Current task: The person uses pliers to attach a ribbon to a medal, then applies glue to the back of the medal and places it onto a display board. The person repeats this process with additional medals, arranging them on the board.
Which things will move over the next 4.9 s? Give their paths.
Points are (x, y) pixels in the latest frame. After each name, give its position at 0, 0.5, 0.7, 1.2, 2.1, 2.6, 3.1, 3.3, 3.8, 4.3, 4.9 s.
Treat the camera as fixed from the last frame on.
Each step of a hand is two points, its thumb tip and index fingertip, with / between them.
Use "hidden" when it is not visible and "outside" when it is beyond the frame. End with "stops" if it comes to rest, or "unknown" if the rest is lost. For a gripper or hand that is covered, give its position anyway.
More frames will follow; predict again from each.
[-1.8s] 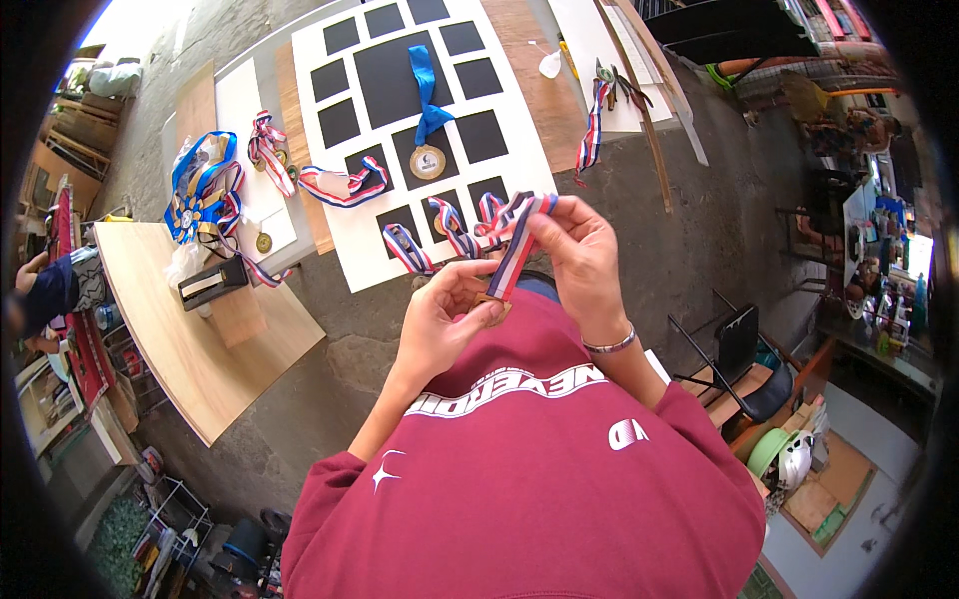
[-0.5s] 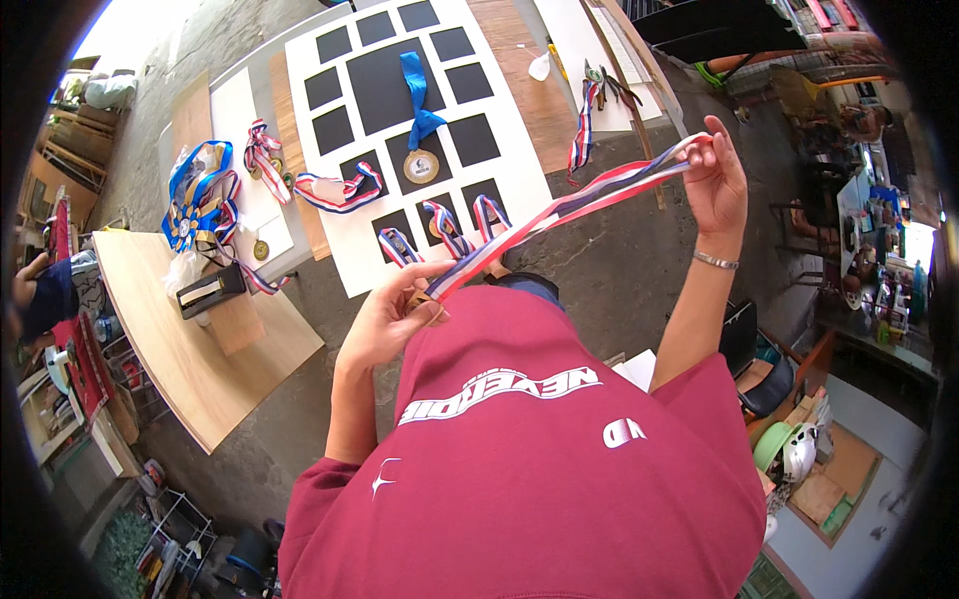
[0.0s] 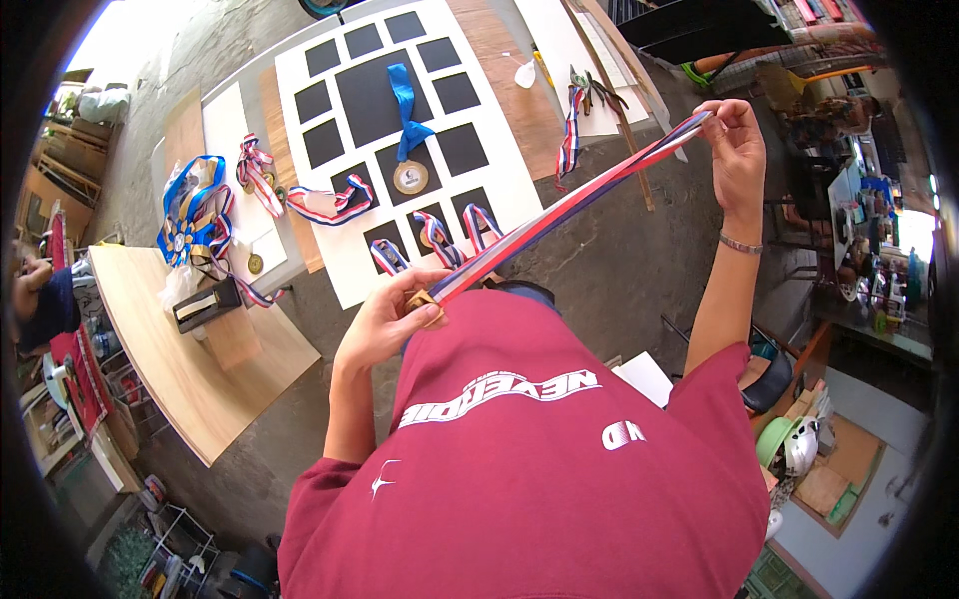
square gold soccer medal with striped ribbon: (424, 307) (470, 318) (488, 316) (481, 319) (428, 166) (392, 157) (310, 179) stops
small gold medal with knotted striped ribbon: (247, 186) (247, 186) (247, 186) (247, 186) (247, 186) (247, 186) (247, 186) (247, 186) (252, 190) (222, 132) (291, 151)
second square gold soccer medal with striped ribbon: hidden hidden hidden hidden hidden hidden hidden hidden hidden (213, 240) (229, 271)
left hand: (437, 309)/(444, 277) (460, 300)/(482, 279) (466, 303)/(494, 277) (473, 309)/(482, 293) (299, 260)/(301, 263) (235, 212)/(231, 214) (191, 249)/(180, 245) (170, 264)/(166, 260) (183, 277)/(182, 268) (221, 240)/(212, 234) (244, 270)/(233, 267)
right hand: (705, 118)/(710, 112) (701, 101)/(695, 89) (651, 137)/(652, 124) (490, 307)/(490, 292) (442, 157)/(439, 157) (398, 141)/(398, 143) (312, 167)/(304, 167) (274, 181)/(269, 173) (260, 196)/(260, 181) (229, 131)/(232, 127) (293, 153)/(294, 147)

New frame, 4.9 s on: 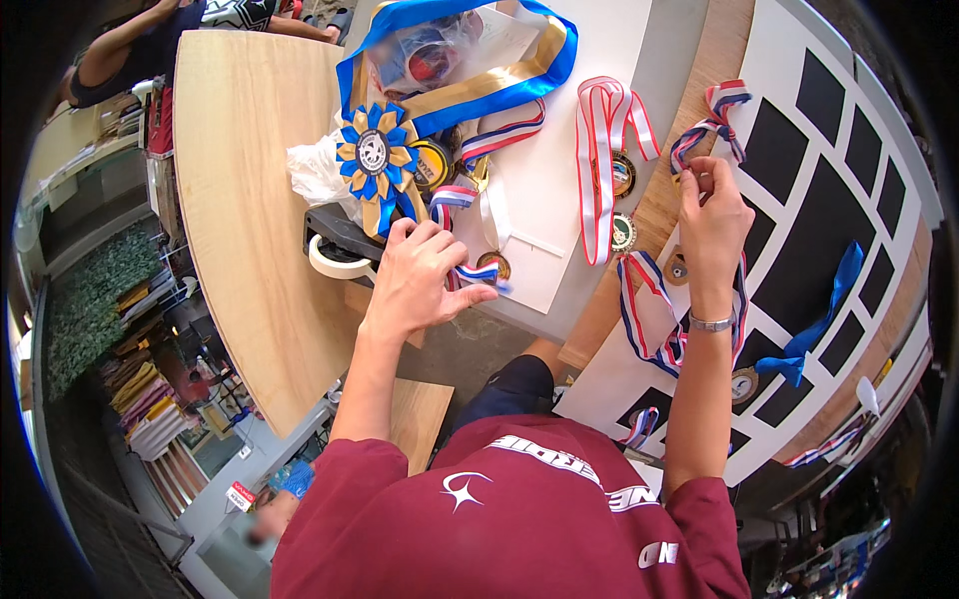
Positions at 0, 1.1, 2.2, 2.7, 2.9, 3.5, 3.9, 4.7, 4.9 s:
square gold soccer medal with striped ribbon: (679, 270) (679, 270) (679, 270) (679, 270) (679, 270) (651, 242) (638, 247) (660, 264) (671, 277)
second square gold soccer medal with striped ribbon: (445, 252) (562, 262) (745, 444) (859, 463) (883, 484) (867, 417) (830, 405) stops
left hand: (473, 273)/(458, 255) (534, 228)/(527, 226) (596, 296)/(583, 278) (644, 207)/(626, 196) (650, 265)/(640, 241) (639, 247)/(622, 218) (628, 239)/(618, 228) (650, 271)/(645, 230) (662, 280)/(657, 243)
right hand: (687, 176)/(696, 168) (574, 269)/(567, 259) (725, 428)/(724, 423) (849, 473)/(855, 458) (870, 494)/(878, 478) (856, 409)/(856, 404) (822, 398)/(818, 397) (862, 382)/(866, 380) (867, 397)/(872, 392)

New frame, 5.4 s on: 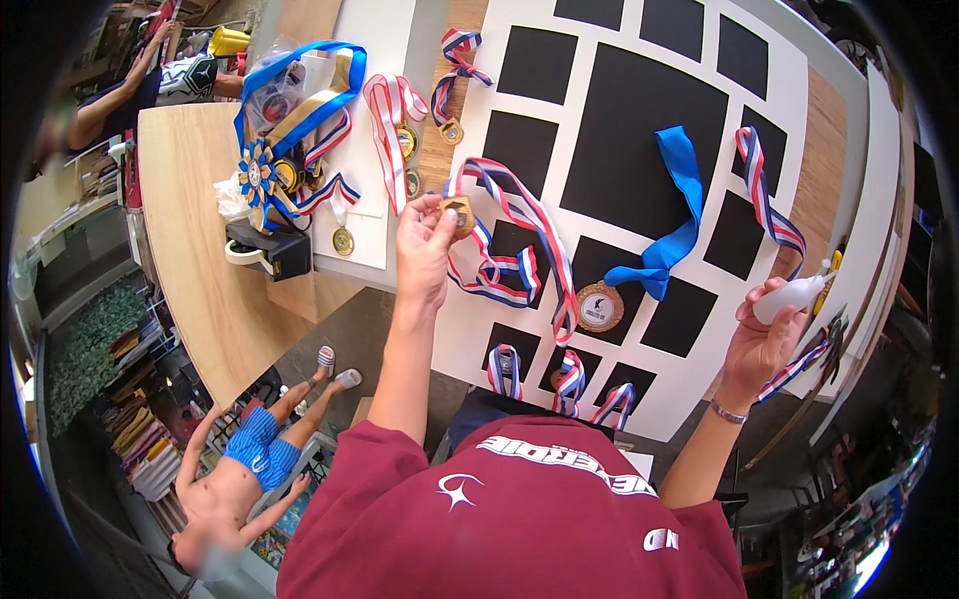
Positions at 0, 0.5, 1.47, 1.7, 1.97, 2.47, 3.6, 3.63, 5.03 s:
square gold soccer medal with striped ribbon: (457, 217) (479, 309) (370, 488) (353, 471) (347, 475) (354, 493) (342, 508) (342, 509) (323, 529)
white glue bottle: (788, 298) (738, 351) outside outside (401, 586) outside outside outside outside
left hand: (449, 210)/(442, 195) (442, 273)/(510, 259) (312, 460)/(420, 428) (300, 441)/(395, 421) (300, 445)/(384, 429) (305, 454)/(384, 452) (301, 478)/(359, 465) (301, 478)/(359, 465) (292, 509)/(333, 486)
right hand: (792, 315)/(799, 275) (756, 364)/(759, 303) (583, 595)/(571, 517) outside/(515, 538) (506, 582)/(487, 510) outside/(483, 546) outside/(477, 575) outside/(477, 576) outside

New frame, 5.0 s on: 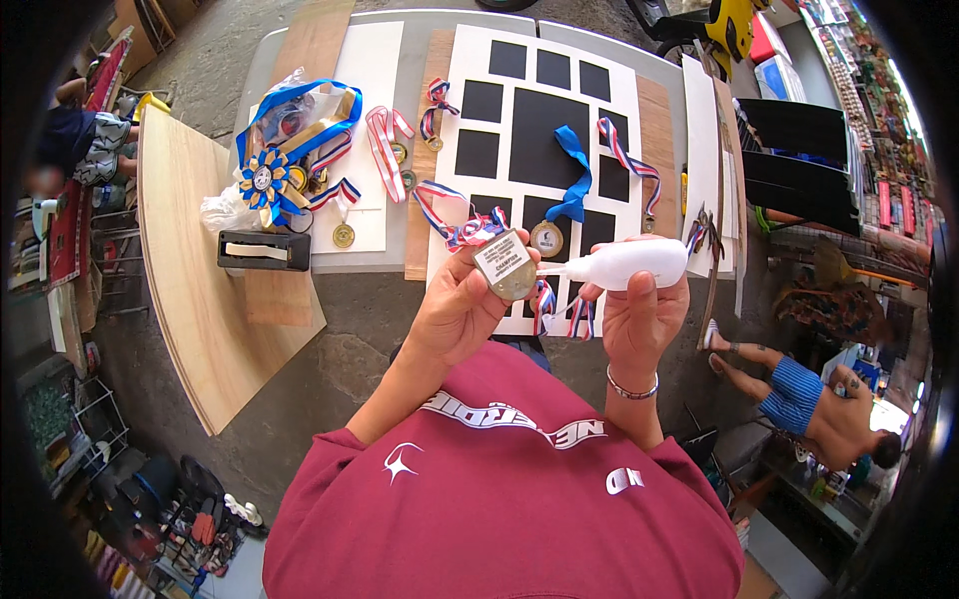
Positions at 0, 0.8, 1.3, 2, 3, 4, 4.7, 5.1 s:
square gold soccer medal with striped ribbon: (506, 265) (500, 278) (508, 294) (513, 296) (520, 292) (349, 123) (472, 72) (510, 128)
white glue bottle: (634, 264) (636, 271) (615, 273) (622, 275) (634, 281) (675, 224) (673, 170) (673, 171)
left hand: (468, 275)/(504, 232) (459, 286)/(497, 233) (465, 295)/(502, 260) (471, 298)/(509, 262) (472, 289)/(524, 251) (302, 139)/(374, 82) (457, 68)/(481, 61) (487, 117)/(515, 117)
right hand: (645, 278)/(635, 235) (652, 289)/(638, 245) (617, 287)/(614, 243) (627, 286)/(627, 248) (635, 291)/(638, 255) (688, 237)/(677, 219) (667, 166)/(676, 168) (663, 169)/(674, 172)

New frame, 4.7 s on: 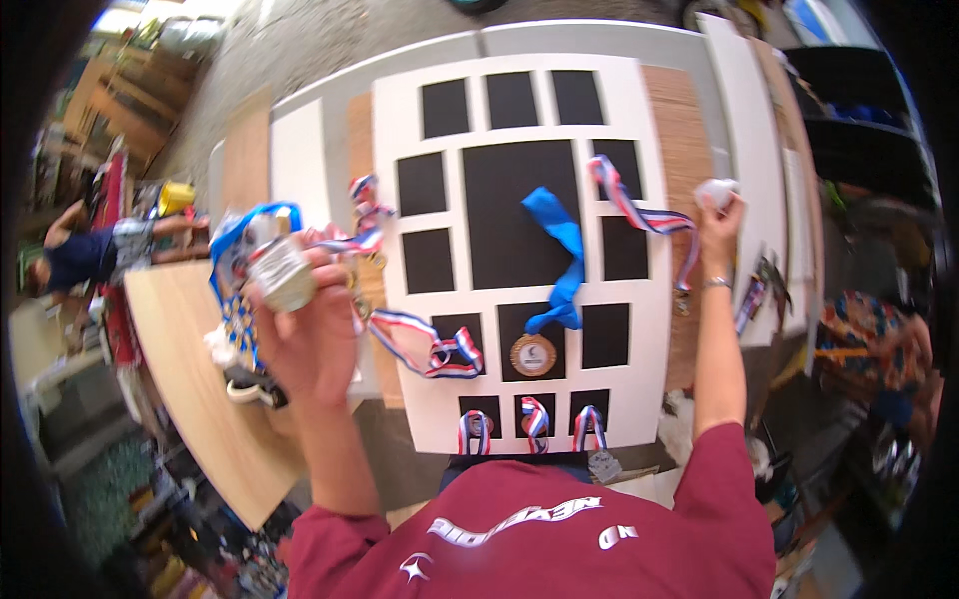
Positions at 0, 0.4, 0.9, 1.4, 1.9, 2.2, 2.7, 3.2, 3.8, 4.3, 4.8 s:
square gold soccer medal with striped ribbon: (280, 274) (403, 279) (460, 312) (457, 287) (439, 200) (437, 152) (440, 103) (445, 115) (446, 122) stops
left hand: (249, 296)/(298, 232) (359, 283)/(415, 247) (416, 311)/(460, 288) (431, 285)/(468, 271) (415, 212)/(449, 196) (430, 165)/(420, 161) (460, 105)/(417, 101) (461, 115)/(415, 110) (463, 122)/(418, 117) stops
right hand: (707, 192)/(721, 190) (702, 198)/(718, 197) (459, 246)/(434, 254) (450, 240)/(459, 234) (442, 153)/(445, 141) (465, 57)/(464, 59) (450, 75)/(456, 71) (447, 98)/(464, 98) (451, 104)/(460, 99) stops

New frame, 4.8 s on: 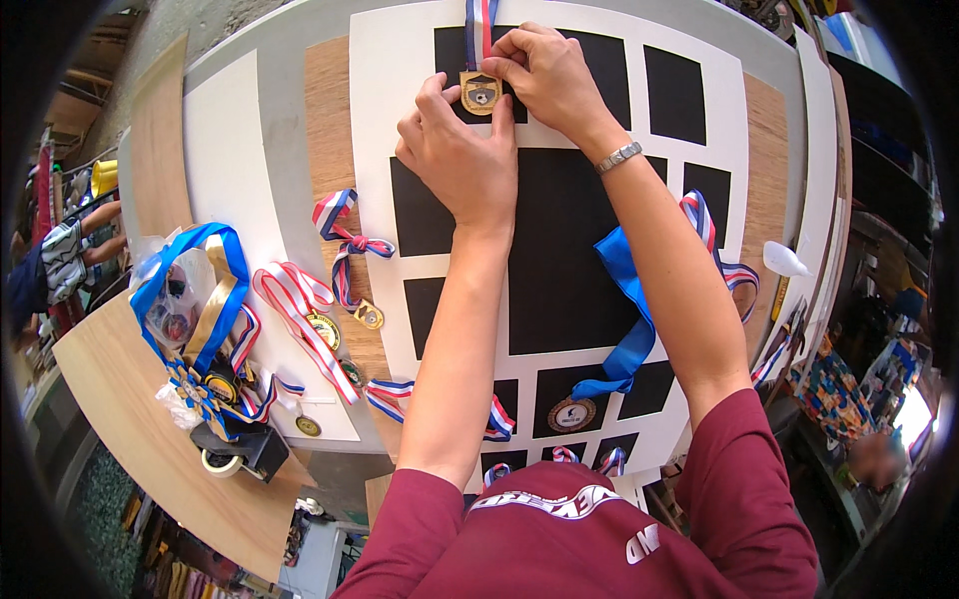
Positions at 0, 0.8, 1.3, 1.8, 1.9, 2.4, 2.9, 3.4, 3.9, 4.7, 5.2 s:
left hand: (509, 100)/(448, 78) (461, 107)/(450, 65) (474, 108)/(465, 69) stops
right hand: (486, 63)/(502, 54) (485, 63)/(495, 60) (515, 59)/(519, 43) (501, 103)/(504, 66) stops

